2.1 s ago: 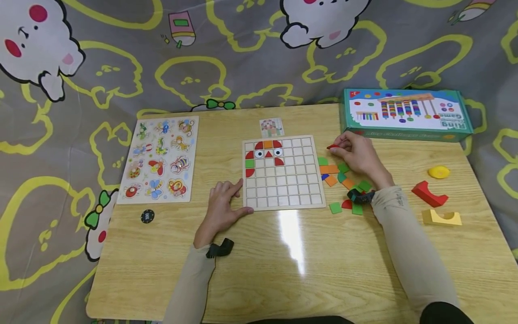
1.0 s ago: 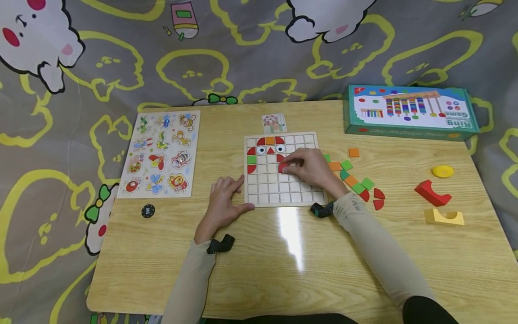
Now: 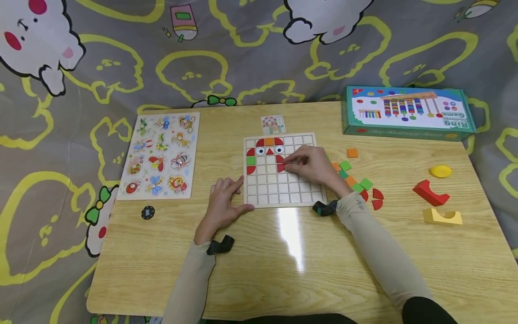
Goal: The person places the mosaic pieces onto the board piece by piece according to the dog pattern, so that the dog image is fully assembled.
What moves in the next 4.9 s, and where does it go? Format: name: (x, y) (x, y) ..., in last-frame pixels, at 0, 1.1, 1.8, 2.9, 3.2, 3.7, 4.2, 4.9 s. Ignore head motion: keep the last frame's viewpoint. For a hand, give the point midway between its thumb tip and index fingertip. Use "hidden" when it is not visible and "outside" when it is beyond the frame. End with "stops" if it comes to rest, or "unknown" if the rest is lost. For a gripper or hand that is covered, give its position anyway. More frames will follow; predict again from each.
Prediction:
red quarter-circle tile: (364, 195) (365, 195) (359, 193) (319, 160) (289, 148) (265, 157) (262, 160) (262, 160)
right hand: (295, 164) (376, 195) (366, 196) (329, 159) (297, 146) (271, 157) (270, 158) (301, 159)

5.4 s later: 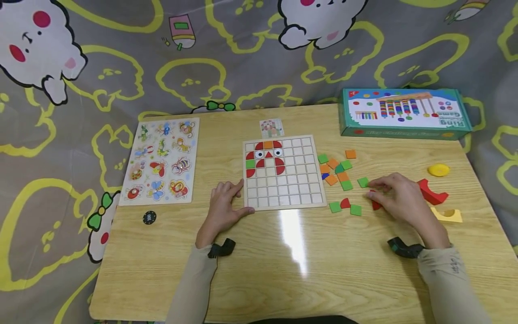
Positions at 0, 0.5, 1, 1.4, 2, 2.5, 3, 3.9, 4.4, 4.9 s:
red quarter-circle tile: (372, 195) (370, 195) (367, 194) (366, 193) (331, 173) (291, 170) (267, 168) (260, 170) stops
right hand: (372, 189) (376, 197) (373, 195) (370, 190) (332, 174) (297, 171) (274, 168) (269, 170) (273, 170) (340, 183)

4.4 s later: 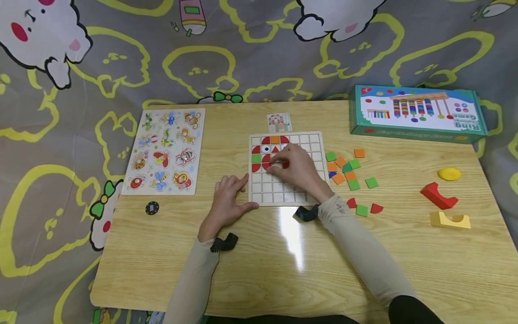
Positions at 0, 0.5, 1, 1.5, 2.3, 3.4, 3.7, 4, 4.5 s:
green square tile: (354, 184) (354, 184) (354, 184) (354, 184) (355, 185) (340, 169) (308, 164) (287, 162) (276, 166)
right hand: (280, 167) (348, 183) (375, 197) (373, 184) (361, 183) (343, 171) (316, 163) (296, 163) (284, 167)

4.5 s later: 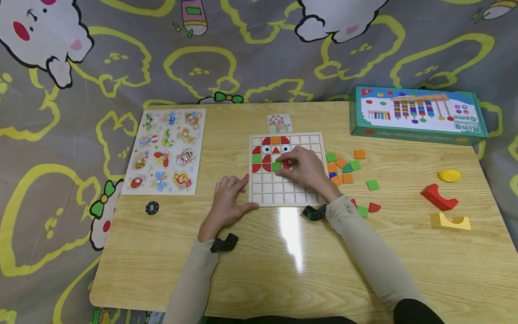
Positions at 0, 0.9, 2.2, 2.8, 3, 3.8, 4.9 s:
green square tile: (331, 157) (331, 157) (331, 157) (332, 157) (336, 157) (294, 165) (278, 176)
right hand: (284, 167) (303, 165) (348, 163) (340, 157) (345, 158) (302, 167) (286, 177)

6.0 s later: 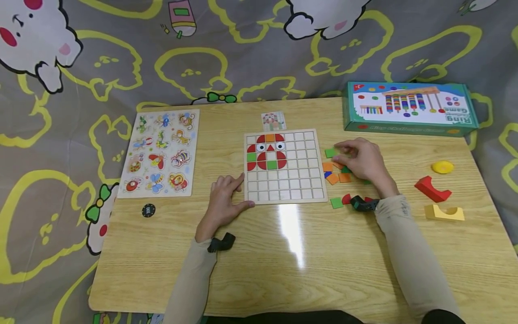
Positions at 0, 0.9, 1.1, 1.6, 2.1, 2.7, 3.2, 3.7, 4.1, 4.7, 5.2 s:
green square tile: (272, 165) (272, 165) (272, 165) (272, 165) (271, 166) (271, 166) (271, 165) (295, 166) (315, 167) (345, 168) (345, 168)
orange square tile: (328, 167) (311, 154) (293, 154) (271, 160) (271, 162) (272, 162) (271, 163) (336, 162) (322, 157) (277, 158) (273, 164)
right hand: (340, 154) (316, 151) (298, 154) (277, 160) (276, 164) (276, 165) (277, 164) (340, 163) (328, 158) (286, 159) (280, 165)

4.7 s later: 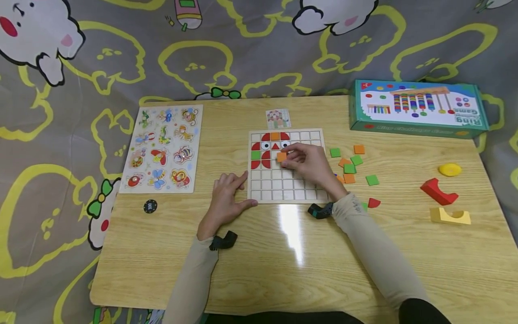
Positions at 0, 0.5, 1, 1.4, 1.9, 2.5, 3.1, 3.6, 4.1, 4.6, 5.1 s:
green square tile: (350, 168) (350, 168) (350, 168) (350, 168) (350, 168) (351, 169) (310, 163) (280, 173) stops
right hand: (290, 158) (284, 164) (284, 164) (308, 159) (360, 167) (360, 168) (318, 163) (289, 173) stops

